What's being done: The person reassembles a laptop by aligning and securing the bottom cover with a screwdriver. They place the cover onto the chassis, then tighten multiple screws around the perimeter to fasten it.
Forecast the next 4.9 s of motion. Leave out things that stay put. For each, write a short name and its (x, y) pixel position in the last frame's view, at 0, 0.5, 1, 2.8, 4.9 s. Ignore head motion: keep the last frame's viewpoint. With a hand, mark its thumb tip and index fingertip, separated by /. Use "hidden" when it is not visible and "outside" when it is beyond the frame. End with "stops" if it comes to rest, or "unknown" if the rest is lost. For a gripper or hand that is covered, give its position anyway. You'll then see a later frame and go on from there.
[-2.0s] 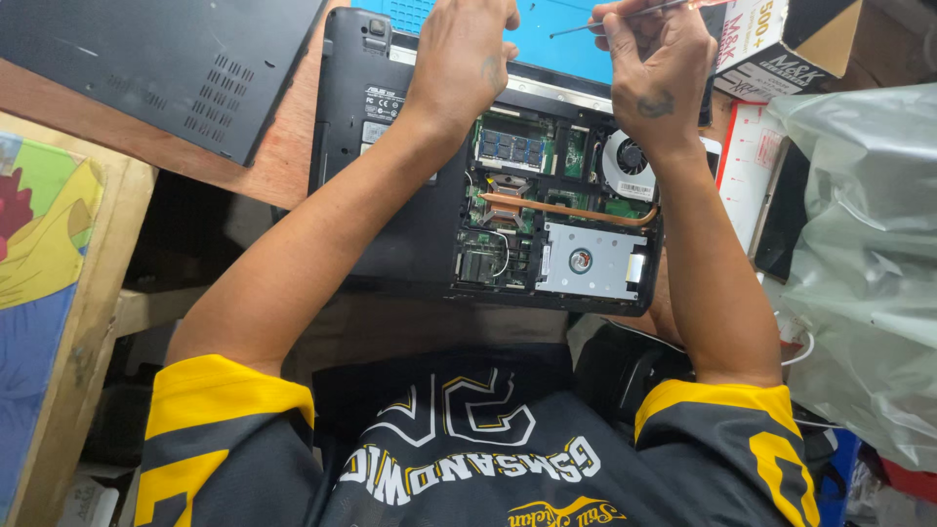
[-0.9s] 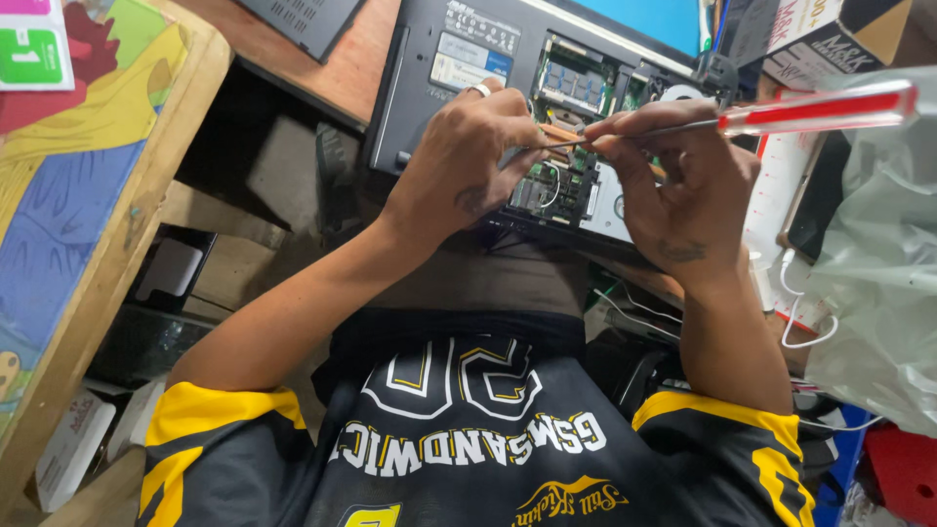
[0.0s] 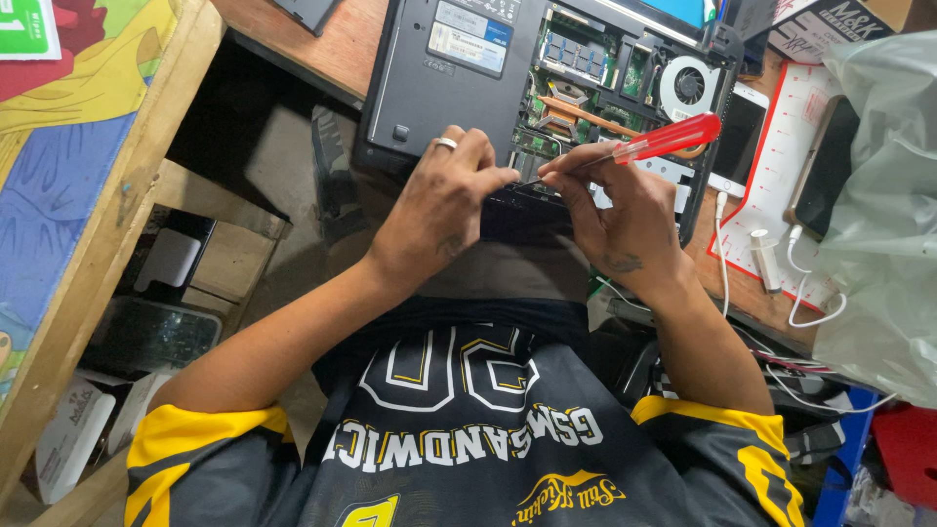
red-handled screwdriver: (621, 154) (618, 164) (657, 164) (883, 36) outside
left hand: (477, 183)/(511, 173) (475, 161)/(503, 145) (504, 197)/(510, 166) unknown
right hand: (557, 173)/(563, 164) (554, 181)/(559, 176) (574, 176)/(585, 167) (789, 16)/(804, 23) outside

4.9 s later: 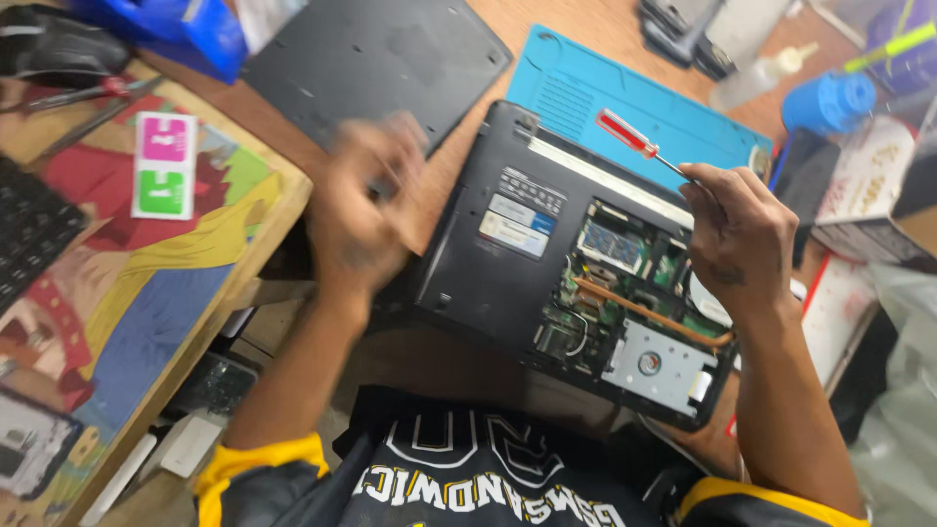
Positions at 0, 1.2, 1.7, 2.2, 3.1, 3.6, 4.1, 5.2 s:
red-handled screwdriver: (659, 158) (687, 202) (681, 190) (670, 180) (661, 167) (680, 179) outside (795, 102)
right hand: (689, 188)/(688, 179) (711, 228)/(712, 212) (715, 217)/(712, 208) (706, 203)/(702, 196) (695, 196)/(693, 190) (705, 210)/(707, 200) (881, 259)/(897, 259) (743, 97)/(747, 97)

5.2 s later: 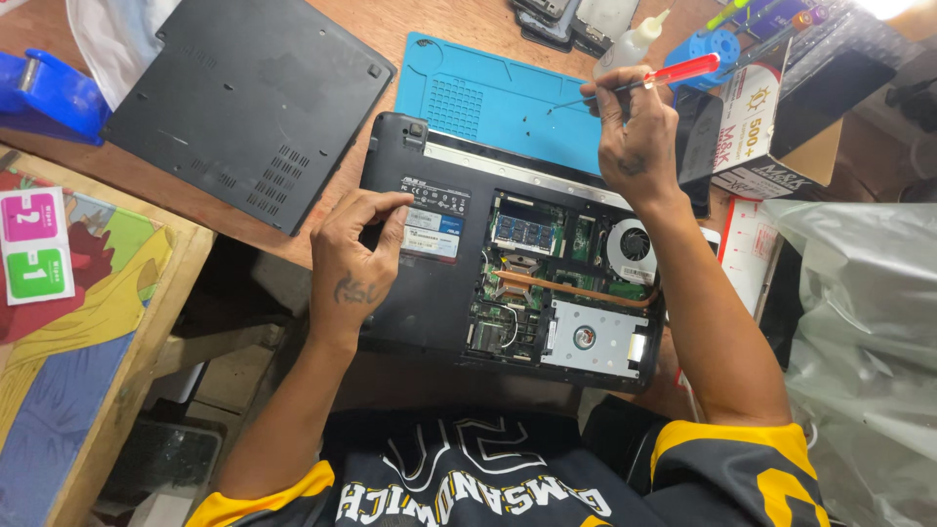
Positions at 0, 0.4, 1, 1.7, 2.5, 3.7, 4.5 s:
red-handled screwdriver: (647, 82) (660, 80) (779, 215) (797, 271) (645, 371) (558, 400) (551, 399)
left hand: (405, 210)/(410, 198) (407, 215)/(411, 198) (569, 214)/(550, 180) (556, 233)/(567, 224) (508, 349)/(522, 343) (451, 408)/(474, 382) (433, 385)/(456, 369)
right hand: (601, 85)/(604, 84) (613, 81)/(614, 83) (689, 206)/(695, 197) (695, 258)/(709, 240) (582, 360)/(572, 363) (515, 398)/(507, 396) (509, 407)/(494, 406)

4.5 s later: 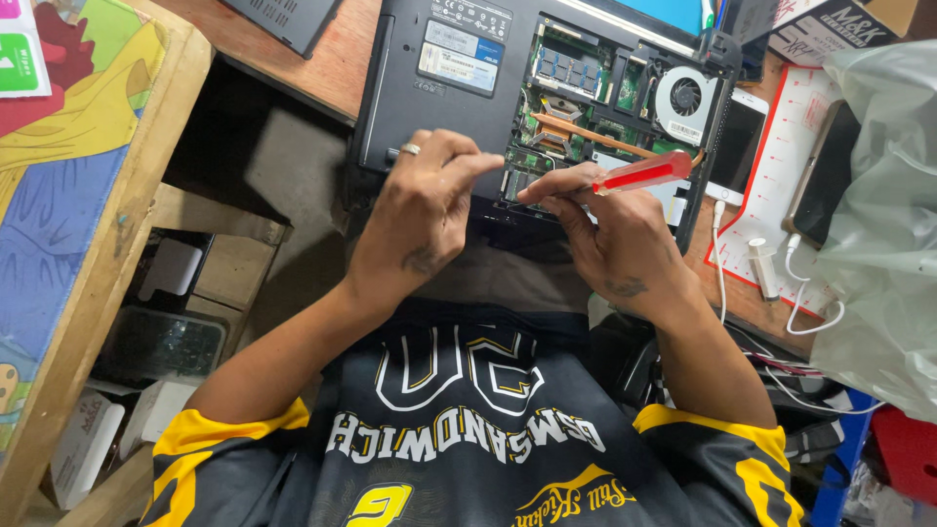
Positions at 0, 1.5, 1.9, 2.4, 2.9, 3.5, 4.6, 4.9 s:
red-handled screwdriver: (600, 184) (585, 162) (580, 192) (555, 175) (579, 183) (549, 185) (571, 193) (554, 187)
left hand: (471, 185)/(499, 156) (599, 207)/(600, 150) (588, 206)/(580, 180) (575, 230)/(586, 155) (648, 199)/(626, 164) (621, 204)/(655, 147) (478, 223)/(484, 225) (477, 209)/(489, 220)
right hand: (552, 203)/(538, 196) (554, 202)/(532, 187) (527, 199)/(533, 182) (525, 206)/(529, 195) (536, 208)/(535, 194) (519, 206)/(532, 182) (566, 191)/(624, 185) (568, 207)/(595, 161)

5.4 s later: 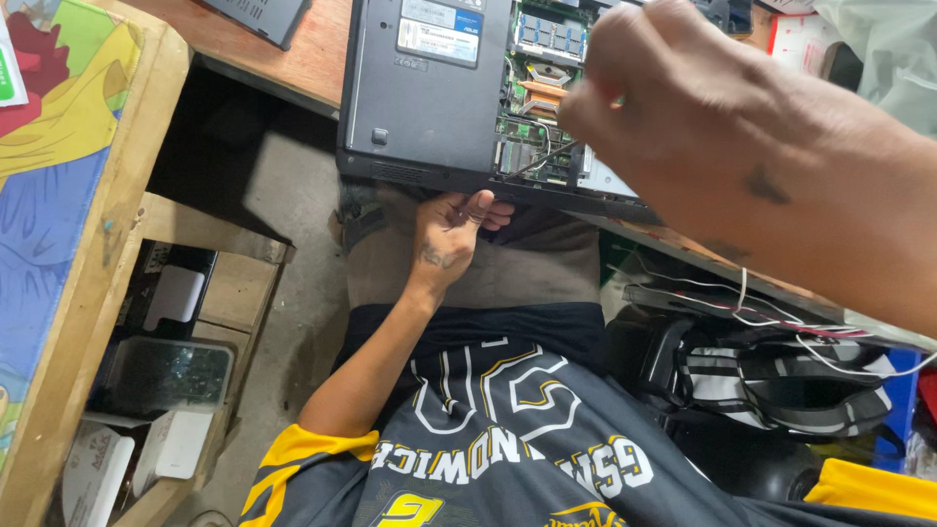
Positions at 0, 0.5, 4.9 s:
red-handled screwdriver: (568, 143) (581, 127) (754, 67)
right hand: (633, 159)/(619, 108) (646, 172)/(588, 123) (765, 85)/(774, 50)

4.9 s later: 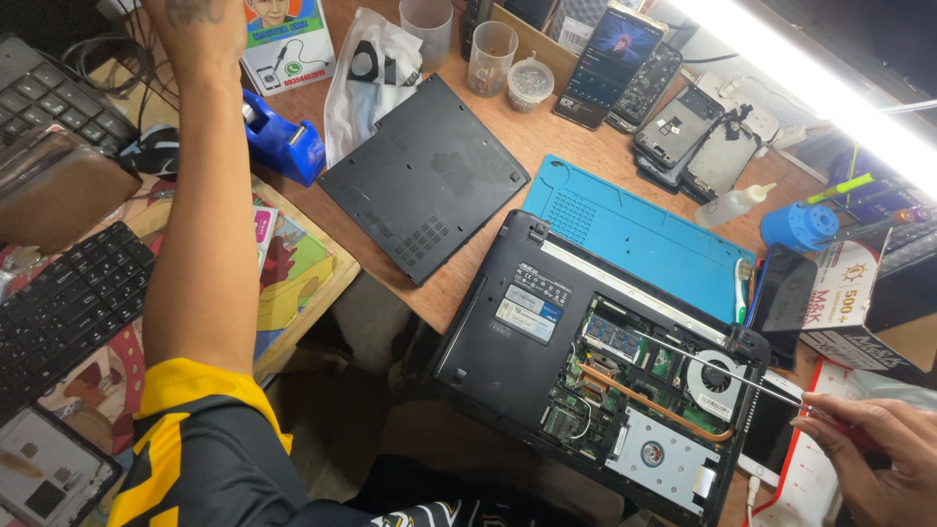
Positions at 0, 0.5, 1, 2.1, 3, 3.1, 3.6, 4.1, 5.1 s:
red-handled screwdriver: (791, 400) (801, 410) (913, 373) (830, 263) (869, 320) (862, 325) outside (837, 332) (815, 349)
right hand: (799, 421)/(811, 394) (797, 418)/(813, 400) (882, 367)/(901, 365) (828, 252)/(837, 259) (879, 321)/(907, 328) (876, 329)/(907, 338) outside (824, 328)/(829, 334) (789, 343)/(799, 339)

